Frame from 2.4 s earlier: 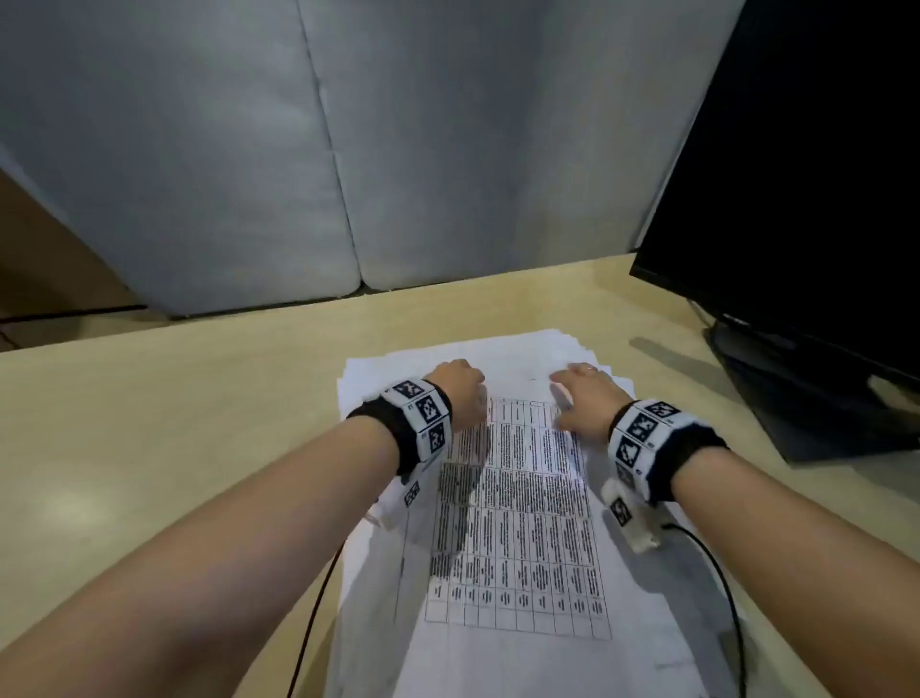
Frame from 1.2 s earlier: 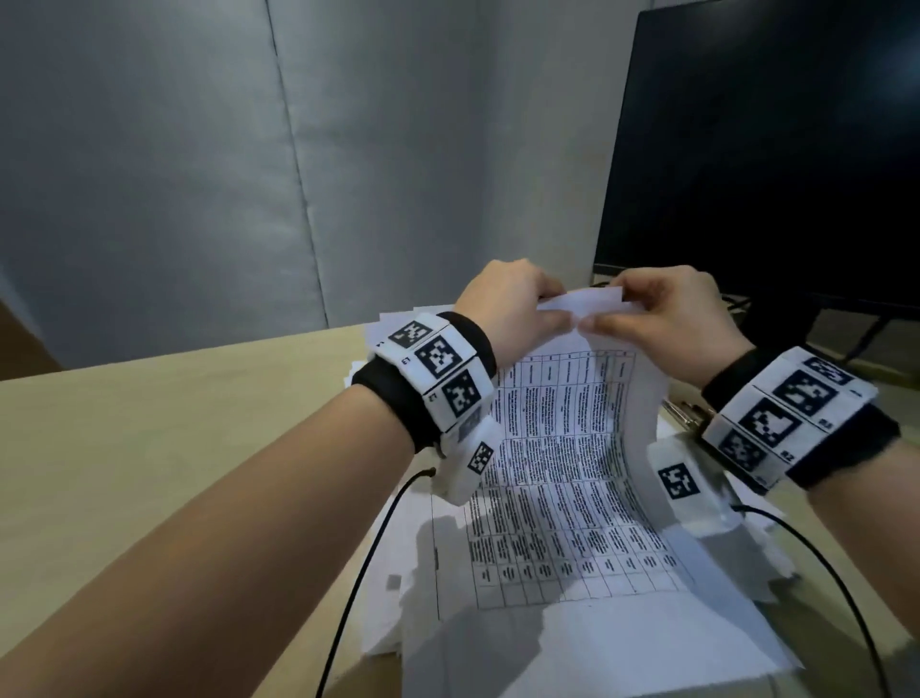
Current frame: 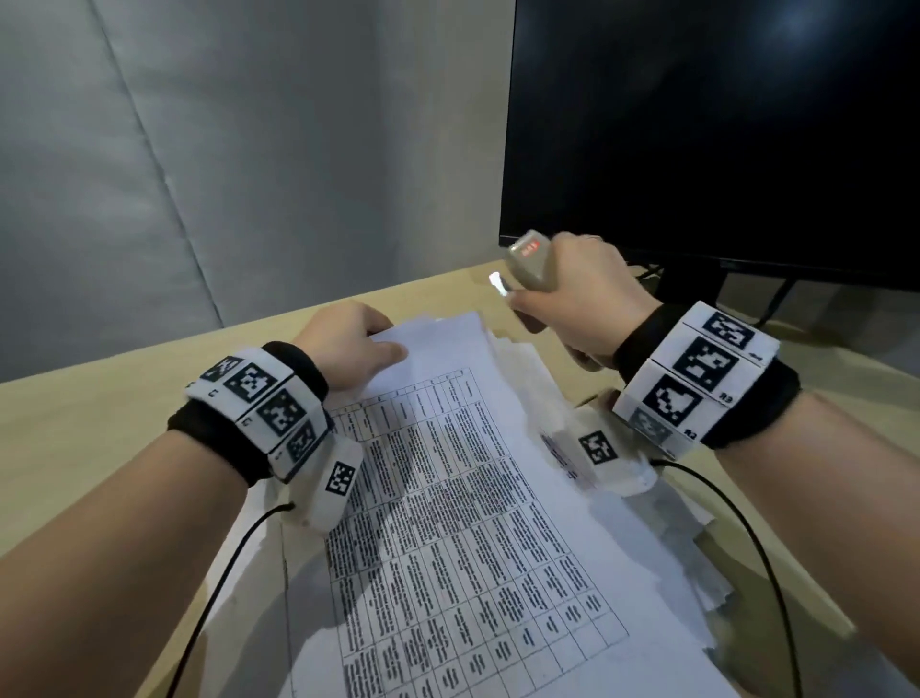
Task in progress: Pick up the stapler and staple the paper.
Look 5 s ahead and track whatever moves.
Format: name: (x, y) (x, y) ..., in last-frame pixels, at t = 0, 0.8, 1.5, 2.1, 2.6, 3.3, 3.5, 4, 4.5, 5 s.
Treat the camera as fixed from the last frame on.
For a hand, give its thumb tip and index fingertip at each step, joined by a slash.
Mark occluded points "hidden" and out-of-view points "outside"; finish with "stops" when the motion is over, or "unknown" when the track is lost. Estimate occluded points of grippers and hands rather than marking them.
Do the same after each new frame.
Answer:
grey stapler: (535, 273) (480, 344) (474, 330) (456, 345) (455, 344) (480, 382) (480, 384) (478, 377) (466, 343) (484, 342)
set of printed sheets: (460, 518) (478, 547) (480, 563) (475, 583) (482, 589) (491, 591) (482, 590) (496, 584) (498, 568) (509, 572)
left hand: (403, 341)/(382, 354) (438, 325)/(417, 352) (439, 318)/(418, 359) (420, 340)/(392, 355) (429, 344)/(405, 350) (427, 373)/(418, 371) (423, 372)/(423, 372) (432, 357)/(428, 367) (423, 357)/(426, 368) (447, 358)/(438, 366)
right hand: (505, 285)/(538, 281) (443, 356)/(482, 329) (431, 340)/(473, 319) (414, 355)/(455, 331) (418, 353)/(461, 334) (412, 363)/(441, 360) (415, 367)/(439, 358) (421, 354)/(443, 340) (420, 356)/(459, 332) (434, 352)/(473, 332)

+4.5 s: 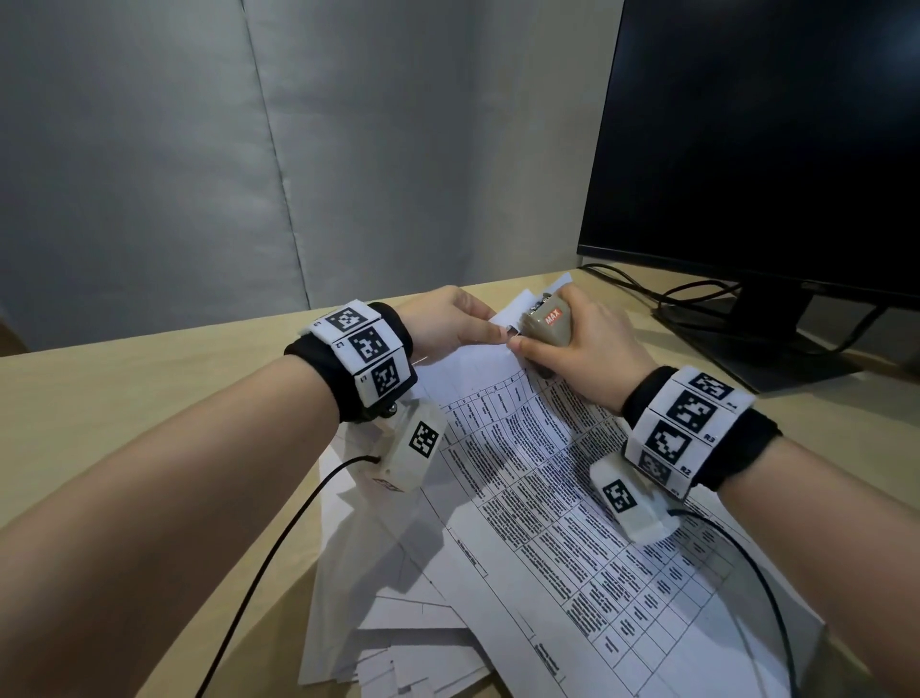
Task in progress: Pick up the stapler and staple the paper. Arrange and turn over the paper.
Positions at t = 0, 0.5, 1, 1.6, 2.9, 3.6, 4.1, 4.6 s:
grey stapler: (548, 328) (567, 328) (574, 344) (556, 334) hidden hidden (828, 419) (764, 420)
set of printed sheets: (561, 511) (570, 511) (569, 510) (576, 516) hidden hidden (607, 528) (596, 502)
left hand: (508, 338)/(508, 348) (531, 337)/(519, 347) (540, 339)/(513, 349) (524, 320)/(487, 335) unknown

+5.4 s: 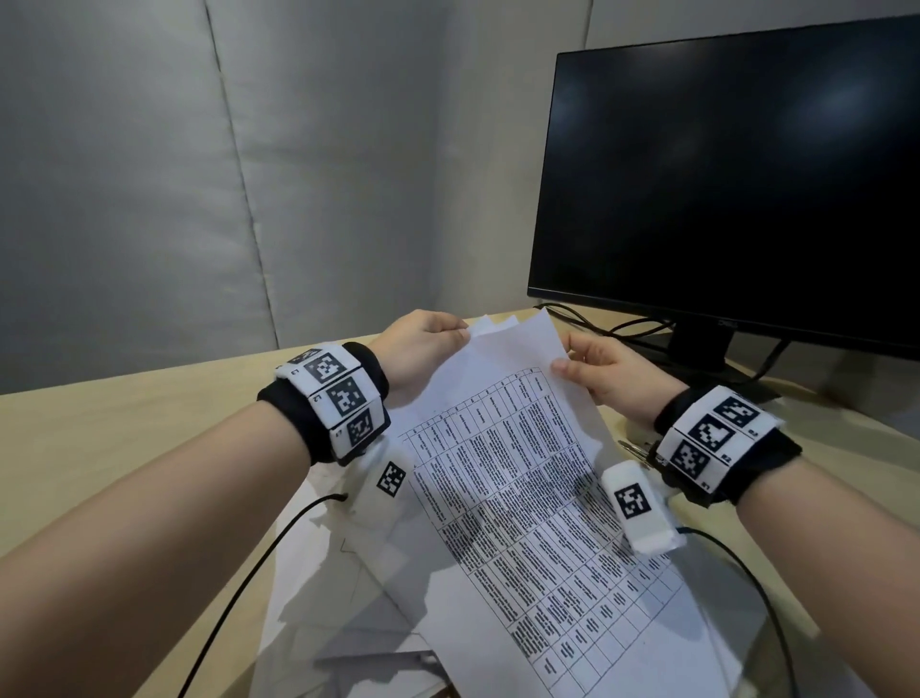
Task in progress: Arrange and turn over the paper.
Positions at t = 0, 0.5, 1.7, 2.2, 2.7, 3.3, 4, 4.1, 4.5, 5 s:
grey stapler: (640, 455) (640, 455) (640, 455) (640, 455) (640, 455) (640, 455) (640, 455) (640, 455) (640, 455) (644, 384)
set of printed sheets: (532, 511) (542, 525) (545, 524) (525, 327) (522, 166) (514, 206) (536, 181) (538, 179) (541, 243) (557, 242)
left hand: (476, 334)/(480, 350) (468, 337)/(480, 349) (492, 311)/(489, 350) (427, 241)/(393, 247) (455, 123)/(451, 124) (472, 173)/(451, 151) (484, 176)/(480, 155) (486, 169)/(483, 145) (494, 216)/(489, 202) (498, 206)/(499, 193)
right hand: (550, 362)/(536, 363) (531, 367)/(533, 373) (534, 359)/(544, 354) (608, 212)/(629, 190) (596, 120)/(591, 114) (583, 137)/(572, 99) (598, 198)/(626, 178) (598, 201)/(611, 179) (597, 233)/(598, 208) (609, 218)/(620, 203)

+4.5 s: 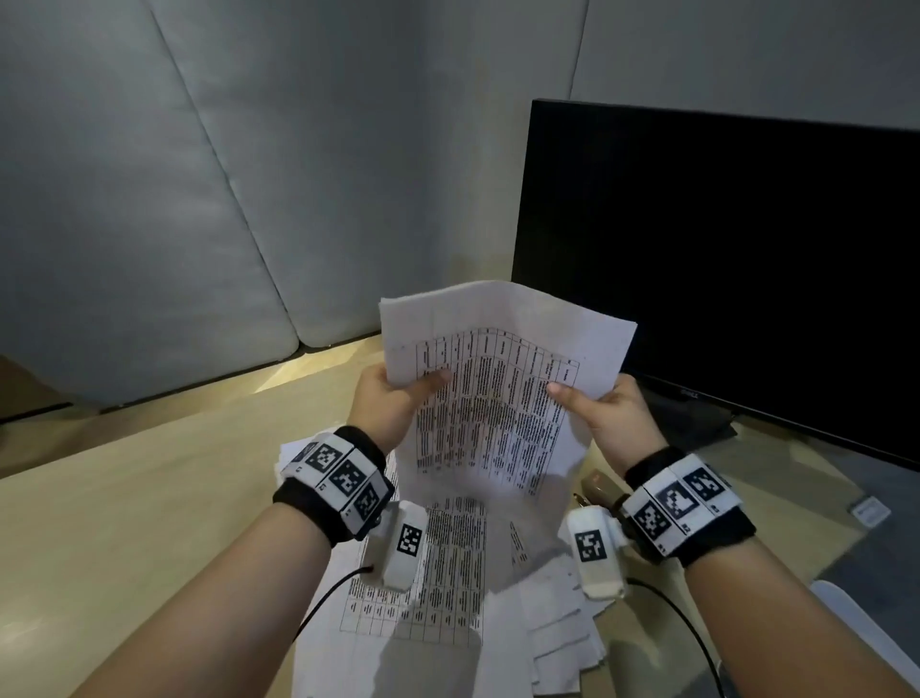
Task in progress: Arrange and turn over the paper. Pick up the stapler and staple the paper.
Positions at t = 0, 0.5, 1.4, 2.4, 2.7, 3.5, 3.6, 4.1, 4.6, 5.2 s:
grey stapler: (601, 492) (604, 453) (611, 371) (542, 314) (589, 328) (614, 436) (617, 447) (628, 496) stops
set of printed sheets: (492, 403) (511, 394) (489, 442) (499, 431) (509, 468) (472, 474) (443, 472) (209, 600) (154, 631) (150, 594)
left hand: (448, 369)/(443, 351) (454, 349)/(455, 335) (453, 395)/(453, 399) (497, 436)/(493, 449) (465, 436)/(472, 445) (425, 435)/(421, 438) (389, 434)/(386, 442) (157, 560)/(154, 559) (110, 601)/(46, 558) (352, 507)/(341, 480)
right hand: (547, 385)/(549, 365) (563, 360)/(571, 360) (596, 353)/(627, 346) (526, 277)/(528, 293) (583, 292)/(598, 305) (558, 426)/(581, 422) (508, 419)/(521, 408) (301, 539)/(296, 491) (255, 547)/(263, 506) (447, 505)/(493, 465)

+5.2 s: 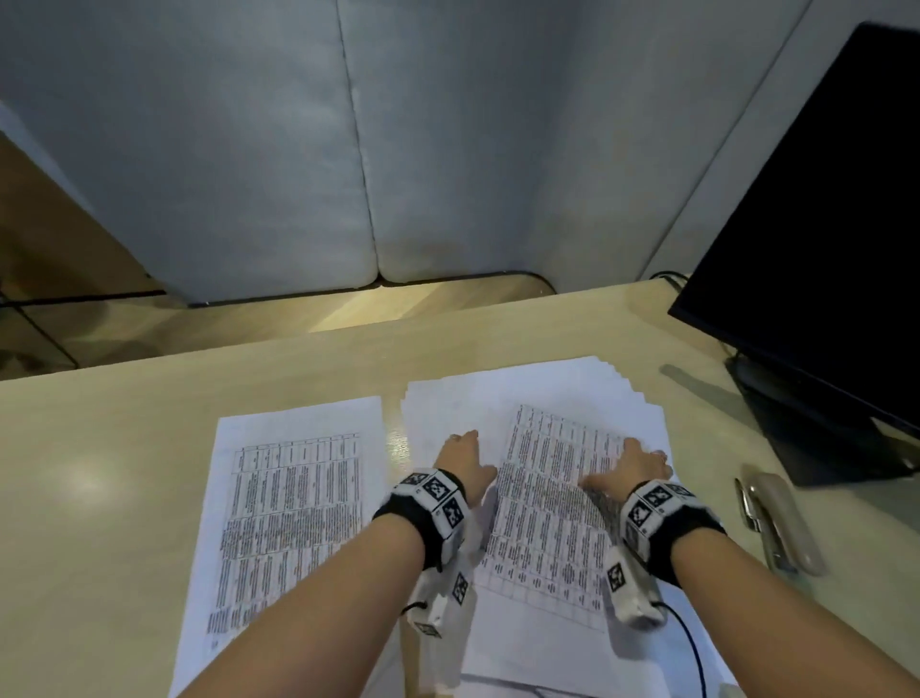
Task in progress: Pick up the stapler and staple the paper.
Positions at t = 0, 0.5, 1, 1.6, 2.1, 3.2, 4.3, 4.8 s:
grey stapler: (778, 522) (778, 522) (778, 522) (778, 522) (748, 459) (672, 438) (661, 453) (662, 460)
set of printed sheets: (553, 511) (580, 521) (584, 518) (653, 547) (676, 559) (679, 554) (685, 579) (683, 579)
left hand: (488, 462)/(471, 430) (501, 452)/(503, 451) (516, 449)/(513, 444) (619, 418)/(600, 422) (631, 419)/(613, 416) (643, 425)/(639, 438) (628, 434)/(618, 440) (629, 440)/(616, 451)
right hand: (578, 480)/(627, 449) (644, 449)/(645, 437) (652, 441)/(670, 417) (701, 448)/(702, 426) (723, 468)/(740, 467) (645, 431)/(665, 432) (639, 446)/(662, 447) (642, 453)/(664, 454)

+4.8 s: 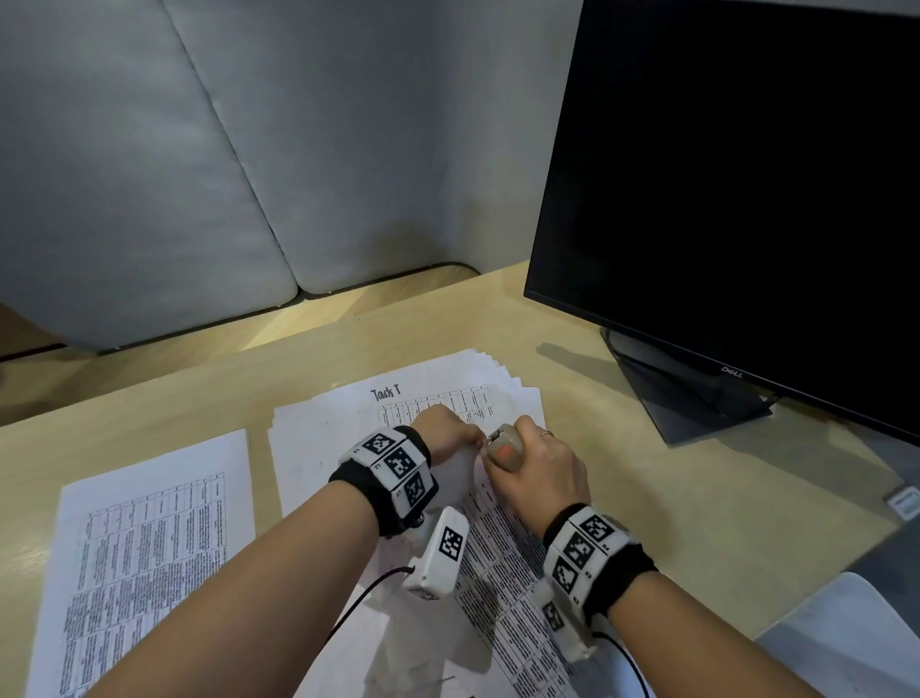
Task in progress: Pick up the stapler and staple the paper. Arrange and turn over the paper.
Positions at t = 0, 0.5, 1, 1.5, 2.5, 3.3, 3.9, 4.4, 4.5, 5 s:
grey stapler: (505, 450) (523, 441) (537, 470) (532, 453) (887, 681) (842, 575) (666, 466) (685, 481) stops
set of printed sheets: (500, 576) (506, 571) (507, 571) (506, 565) (537, 568) (535, 570) (546, 556) (491, 520) stops
left hand: (481, 434)/(463, 449) (491, 456)/(477, 456) (498, 452)/(490, 454) (499, 444)/(493, 452) (492, 435)/(473, 444) (500, 446)/(490, 441) (490, 424)/(482, 413) (448, 380)/(449, 403) (444, 382)/(452, 401) (459, 386)/(450, 419)
right hand: (485, 447)/(510, 443) (488, 450)/(499, 440) (501, 452)/(504, 450) (498, 451)/(508, 429) (838, 663)/outside (828, 572)/(853, 584) (646, 446)/(651, 429) (515, 426)/(509, 416) (511, 429)/(507, 425) (503, 421)/(530, 425)

